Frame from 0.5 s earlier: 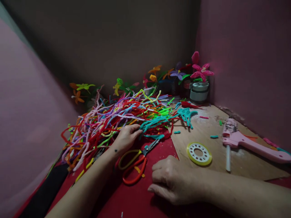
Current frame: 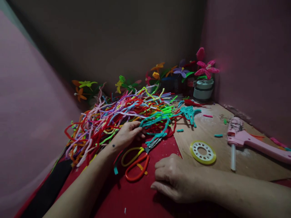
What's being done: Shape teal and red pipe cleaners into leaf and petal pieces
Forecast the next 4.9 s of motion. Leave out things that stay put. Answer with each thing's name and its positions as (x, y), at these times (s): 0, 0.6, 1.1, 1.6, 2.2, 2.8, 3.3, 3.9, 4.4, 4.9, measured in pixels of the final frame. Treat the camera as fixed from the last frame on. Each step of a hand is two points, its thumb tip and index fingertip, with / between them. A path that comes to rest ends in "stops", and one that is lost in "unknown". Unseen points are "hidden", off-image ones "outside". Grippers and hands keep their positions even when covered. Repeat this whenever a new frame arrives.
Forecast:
bunch of teal pipe cleaners: (149, 122) (139, 116) (162, 129) (171, 130) (171, 128) (175, 136) (173, 145) stops
pile of multicolored pipe cleaners: (116, 118) (116, 118) (116, 118) (116, 118) (116, 118) (116, 118) (121, 117) (125, 109) (124, 106) (124, 106)
left hand: (146, 128)/(146, 131) (136, 121)/(139, 122) (153, 142)/(156, 140) (150, 148)/(157, 142) (152, 147)/(155, 144) (157, 156)/(153, 160) (135, 127)/(135, 118) (119, 105)/(119, 101) (113, 105)/(115, 99) (116, 106)/(115, 101)
right hand: (154, 188)/(164, 189) (154, 185)/(164, 188) (163, 130)/(161, 137) (164, 134)/(160, 134) (168, 127)/(163, 134) (172, 122)/(175, 129) (172, 123)/(170, 130) (169, 130)/(168, 137) (167, 131)/(166, 138) (167, 132)/(166, 138)

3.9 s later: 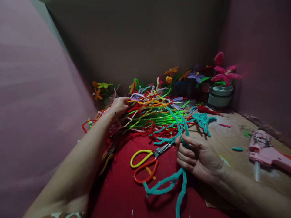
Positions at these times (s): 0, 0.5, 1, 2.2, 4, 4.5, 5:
pile of multicolored pipe cleaners: (135, 110) (135, 108) (135, 107) (136, 109) (137, 109) (138, 109) (128, 93)
left hand: (131, 106)/(132, 102) (126, 106)/(128, 101) (129, 107)/(128, 103) (130, 109)/(130, 106) (131, 107)/(131, 105) (136, 112)/(133, 106) (118, 91)/(116, 86)
right hand: (181, 136)/(180, 143) (179, 137)/(178, 144) (179, 138)/(178, 145) (181, 137)/(178, 140) (178, 136)/(175, 136) (177, 138)/(175, 137) (177, 138)/(174, 138)

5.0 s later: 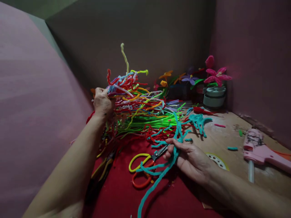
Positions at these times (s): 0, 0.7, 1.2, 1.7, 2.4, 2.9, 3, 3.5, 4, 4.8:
bunch of teal pipe cleaners: (175, 154) (174, 156) (175, 154) (172, 151) (157, 139) (154, 146) (155, 148) (161, 145) (142, 140) (147, 138)
pile of multicolored pipe cleaners: (125, 98) (126, 104) (133, 121) (128, 121) stops
left hand: (115, 97)/(113, 92) (117, 98)/(117, 95) (140, 132)/(140, 118) (170, 160)/(168, 147) (156, 144)/(155, 149) (137, 142)/(140, 142) (140, 141)/(144, 141) (170, 156)/(170, 155) (139, 146)/(138, 147) (132, 139)/(134, 140)
right hand: (173, 141)/(169, 141) (173, 141)/(169, 141) (173, 143)/(169, 140) (175, 143)/(171, 135) (171, 144)/(165, 139) (171, 142)/(162, 140) (169, 147)/(161, 143) (168, 149)/(159, 151) (176, 138)/(174, 144) (167, 151)/(166, 159)

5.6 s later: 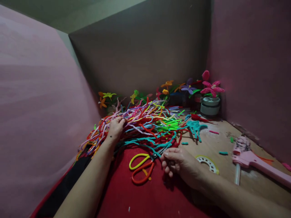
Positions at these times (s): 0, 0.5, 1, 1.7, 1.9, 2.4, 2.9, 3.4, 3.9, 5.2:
red pipe cleaner: hidden hidden hidden (135, 120) (133, 123) (134, 119) (148, 49) (138, 135) (142, 119) (137, 136)
left hand: (126, 120)/(129, 122) (121, 121)/(124, 123) (122, 122)/(125, 123) (131, 128)/(131, 124) (130, 129)/(132, 124) (131, 128)/(131, 124) (133, 128)/(132, 124) (123, 125)/(124, 122) (140, 137)/(144, 141) (112, 121)/(113, 123)
right hand: (164, 155)/(163, 160) (157, 145)/(155, 148) (142, 126)/(144, 123) (133, 130)/(134, 123) (136, 127)/(136, 125) (148, 114)/(148, 115) (180, 44)/(174, 48) (161, 137)/(159, 139) (165, 125)/(164, 125) (155, 138)/(152, 137)

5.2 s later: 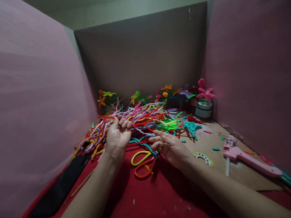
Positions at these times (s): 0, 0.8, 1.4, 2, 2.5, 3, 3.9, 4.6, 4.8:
red pipe cleaner: (143, 131) (156, 127) (154, 134) (158, 131) (160, 129) (157, 129) (162, 133) (158, 137) (160, 133)
left hand: (118, 117)/(120, 119) (134, 121)/(137, 120) (125, 117)/(128, 119) (149, 126)/(150, 121) (150, 126)/(152, 125) (148, 126)/(147, 124) (159, 134)/(159, 133) stops
right hand: (160, 133)/(157, 133) (180, 115)/(176, 115) (181, 115)/(174, 116) (185, 117)/(181, 114) (167, 127)/(166, 121) (168, 126)/(169, 124) (165, 130)/(167, 126) (165, 141)/(158, 132) (167, 135)/(162, 133)

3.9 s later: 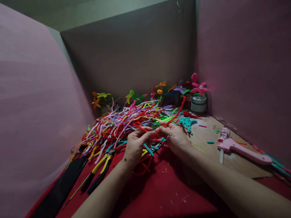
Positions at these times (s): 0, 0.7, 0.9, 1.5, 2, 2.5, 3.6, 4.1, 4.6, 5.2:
red pipe cleaner: (156, 131) (151, 135) (153, 132) (154, 132) (153, 133) (153, 133) (150, 132) stops
left hand: (152, 132)/(153, 131) (151, 133)/(154, 129) (151, 131)/(154, 130) (154, 134)/(154, 136) (156, 134)/(154, 135) (155, 134)/(155, 129) (154, 134)/(153, 138) (148, 128)/(146, 131) (147, 127)/(144, 135) (153, 133)/(152, 136)
right hand: (159, 127)/(161, 124) (157, 139)/(150, 131) (159, 133)/(154, 131) (156, 129)/(155, 131) (156, 135)/(153, 138) (153, 137)/(153, 141) (151, 144)/(151, 149) (150, 142)/(150, 149) (149, 144)/(152, 148) (154, 140)/(153, 142)

